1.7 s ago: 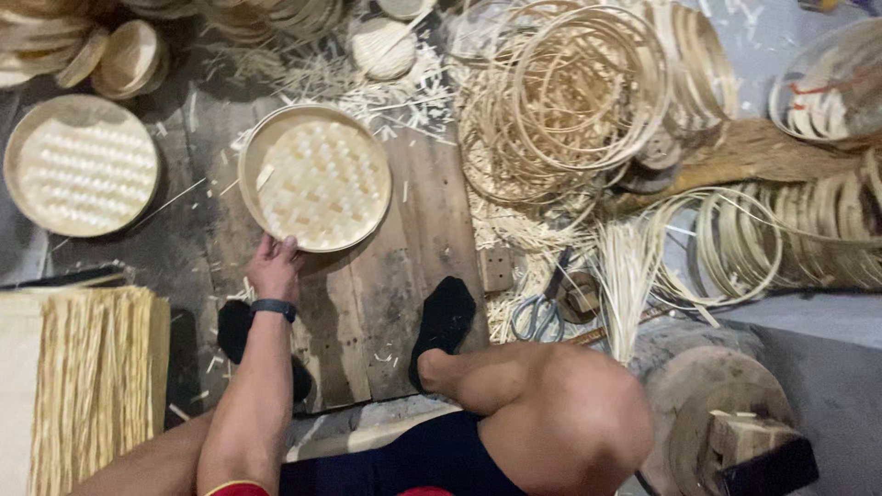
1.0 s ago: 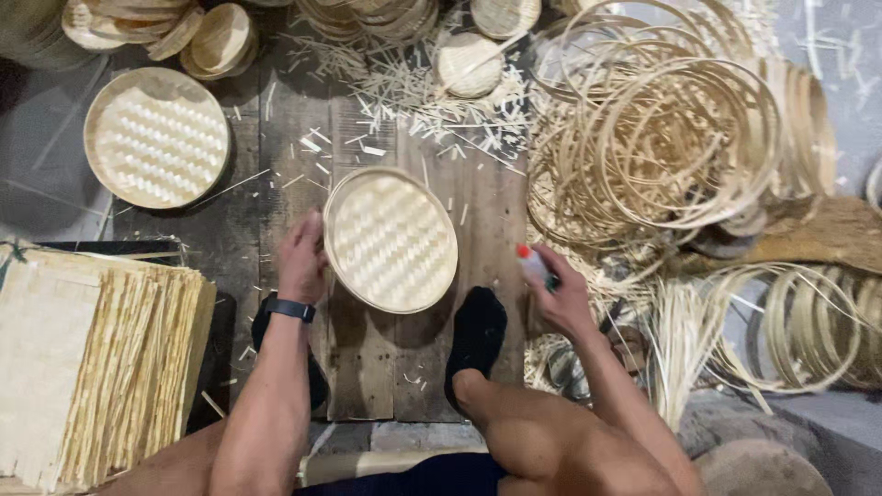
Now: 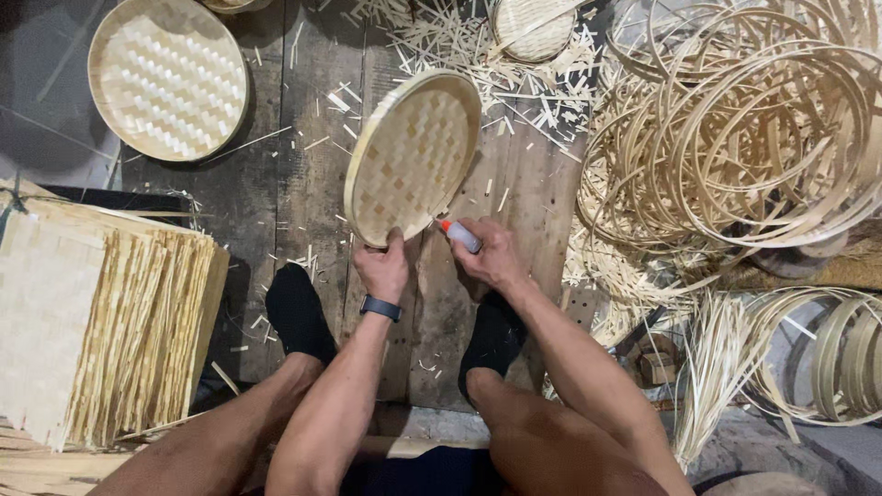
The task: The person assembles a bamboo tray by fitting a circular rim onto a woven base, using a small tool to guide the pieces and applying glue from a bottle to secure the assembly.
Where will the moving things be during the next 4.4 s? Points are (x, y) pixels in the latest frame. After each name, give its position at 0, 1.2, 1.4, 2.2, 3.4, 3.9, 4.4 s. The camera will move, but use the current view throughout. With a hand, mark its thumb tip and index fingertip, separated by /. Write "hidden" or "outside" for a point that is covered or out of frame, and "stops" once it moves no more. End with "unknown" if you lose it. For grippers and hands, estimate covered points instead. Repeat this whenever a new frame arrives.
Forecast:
round woven bamboo tray: (413, 158) (205, 17) (187, 28) outside hidden hidden hidden
round woven bamboo tray: (168, 77) (168, 77) (168, 77) (168, 77) hidden (403, 175) (433, 218)
small glue bottle with red cap: (460, 236) (528, 234) (529, 232) (561, 187) outside (776, 309) (615, 78)
small green clip: hidden hidden hidden (563, 209) outside hidden hidden
left hand: (396, 229)/(389, 222) (129, 77)/(121, 65) (182, 108)/(168, 96) outside unknown
right hand: (456, 241)/(459, 221) (529, 245)/(528, 231) (525, 243)/(525, 229) (535, 202)/(556, 195) outside unknown

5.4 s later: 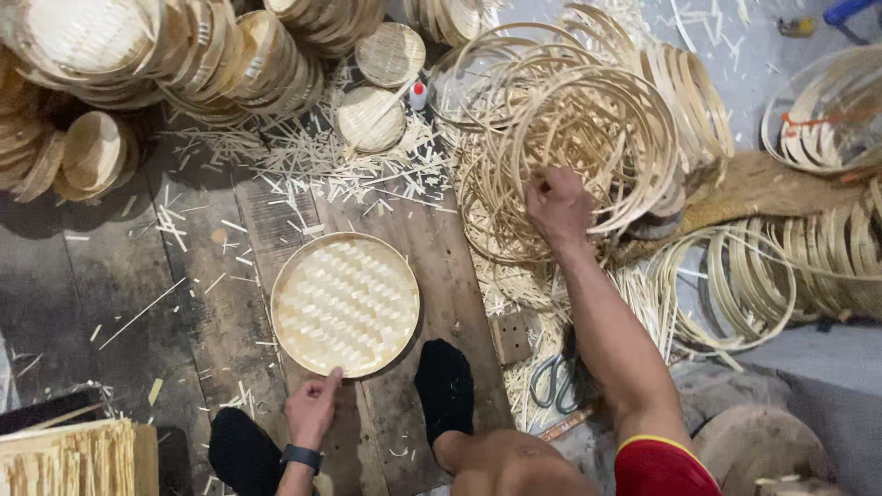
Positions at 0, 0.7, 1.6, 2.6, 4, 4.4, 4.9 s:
wide curved bamboo rim strip: (595, 152) (551, 101) (325, 318) (327, 313) (320, 299) stops
left hand: (336, 374)/(331, 390) (436, 284)/(420, 251) (309, 267)/(316, 259) (298, 261)/(294, 256) (310, 381)/(300, 368) (315, 369)/(307, 365) (321, 374)/(309, 363)
right hand: (526, 180)/(532, 181) (505, 182)/(510, 198) (378, 266)/(380, 260) (374, 259)/(374, 246) (361, 358)/(363, 344) (367, 355)/(368, 347) (362, 358)/(361, 341)

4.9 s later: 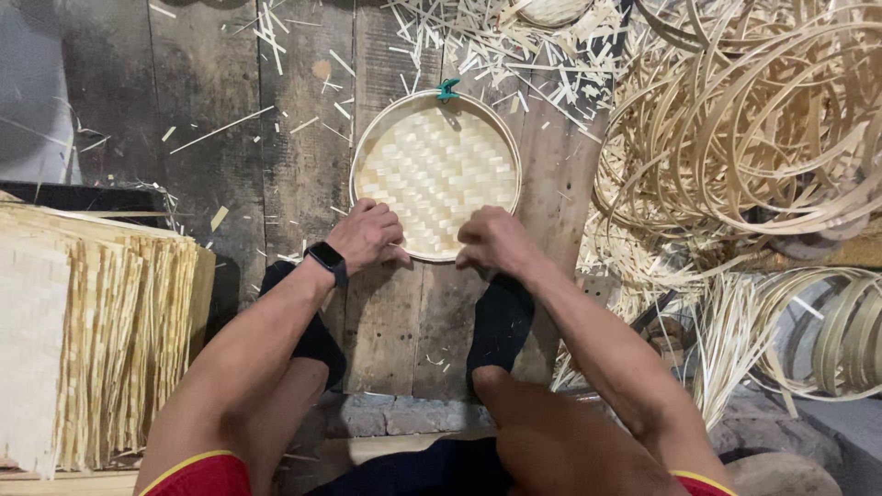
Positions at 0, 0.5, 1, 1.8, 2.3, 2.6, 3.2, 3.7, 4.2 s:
left hand: (406, 259)/(396, 242) (403, 247)/(393, 238) (408, 239)/(401, 236) (423, 270)/(404, 254) (428, 270)/(405, 256) (430, 269)/(407, 255) (434, 266)/(412, 250) (436, 264)/(416, 250) (408, 262)/(408, 253)
right hand: (454, 260)/(457, 243) (487, 248)/(482, 242) (460, 246)/(466, 237) (492, 244)/(480, 220) (378, 116)/(391, 103) (402, 113)/(412, 112) (494, 126)/(507, 118) (490, 188)/(489, 178) (468, 258)/(460, 248)

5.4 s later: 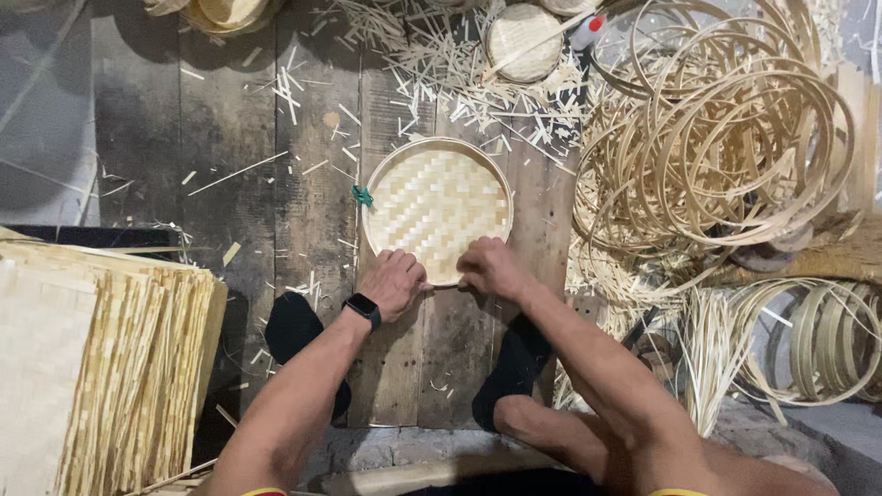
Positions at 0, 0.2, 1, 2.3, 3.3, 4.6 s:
round woven bamboo tray: (437, 212) (439, 214) (439, 213) (432, 199) (433, 196) (419, 183)
wide curved bamboo rim strip: (437, 212) (439, 214) (440, 211) (432, 199) (433, 196) (419, 183)
small green clip: (362, 196) (362, 196) (365, 170) (355, 188) stops
left hand: (428, 285)/(419, 278) (413, 285)/(410, 275) (413, 283)/(398, 267) (388, 271)/(393, 262) (397, 273)/(406, 264) (404, 262)/(404, 254)
right hand: (460, 284)/(461, 269) (467, 293)/(466, 286) (380, 171)/(375, 168) (446, 278)/(442, 271) (444, 271)/(443, 264) (422, 266)/(428, 256)

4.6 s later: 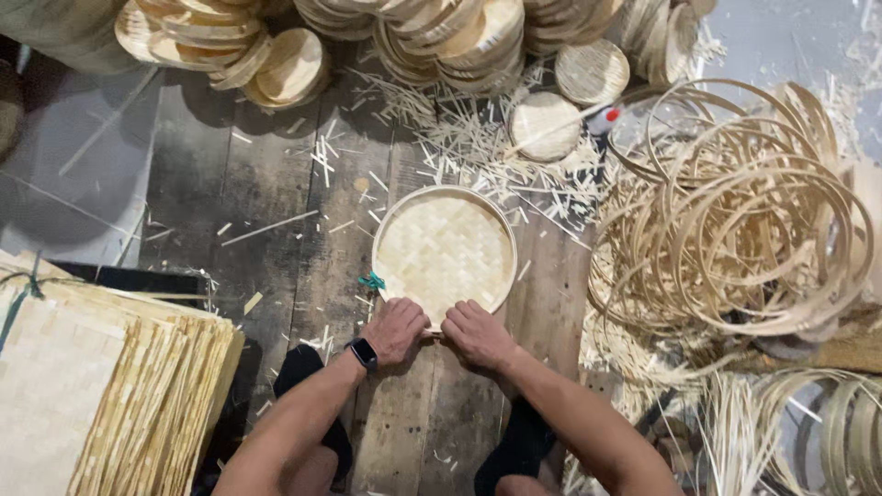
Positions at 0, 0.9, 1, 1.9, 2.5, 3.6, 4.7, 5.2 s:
small green clip: (372, 282) (347, 303) (349, 301) (365, 283) stops
right hand: (442, 341)/(449, 331) (386, 283)/(372, 283) (373, 282)/(359, 282) (465, 330)/(459, 327) (463, 332)/(463, 322) (446, 334)/(443, 324) (446, 337)/(457, 318) (378, 298)/(385, 265)

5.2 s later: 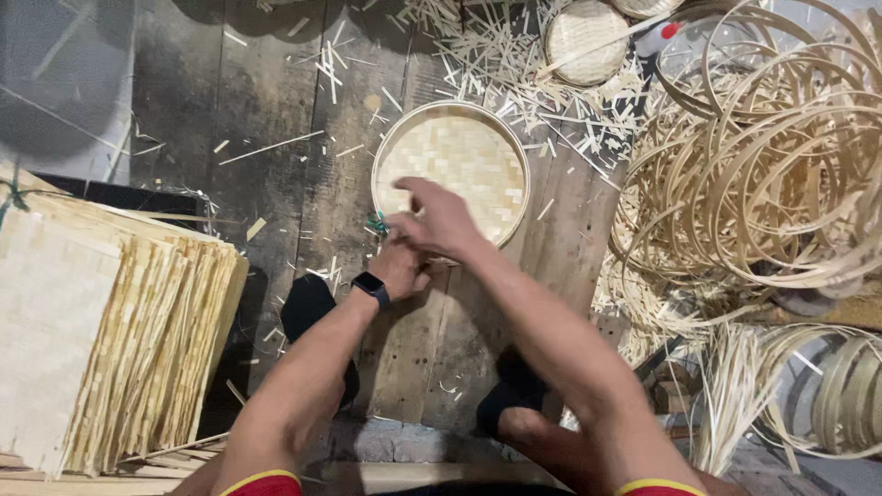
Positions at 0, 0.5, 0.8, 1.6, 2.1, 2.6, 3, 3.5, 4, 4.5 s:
round woven bamboo tray: (451, 179) (443, 176) (439, 172) (439, 172) (458, 198) (538, 232) (454, 212) (468, 232) (474, 229) (518, 205)
wide curved bamboo rim strip: (451, 179) (441, 184) (309, 115) (318, 111) stops
small green clip: (378, 225) (516, 204) (617, 254) outside outside outside (877, 251) (750, 244) (671, 240) (617, 237)
thin bamboo rim hoop: hidden hidden hidden hidden hidden (506, 245) (477, 219) (469, 228) (472, 225) (502, 227)
thin bamboo rim hoop: hidden hidden hidden hidden (824, 196) (695, 242) (681, 261) hidden hidden hidden
left hand: (424, 277)/(423, 262) (438, 263)/(437, 257) (358, 215)/(365, 211) (357, 222)/(327, 176) (403, 220)/(389, 201) (585, 151)/(582, 104) (410, 244)/(374, 245) (407, 203)/(406, 173) (391, 240)/(391, 237) (436, 195)/(437, 180)
right hand: (387, 223)/(396, 187) (535, 153)/(523, 176) (617, 173)/(611, 184) outside (877, 282)/(874, 282) (820, 165)/(808, 180) (761, 232)/(766, 221) (607, 239)/(626, 221) (541, 254)/(554, 236) (589, 237)/(594, 223)

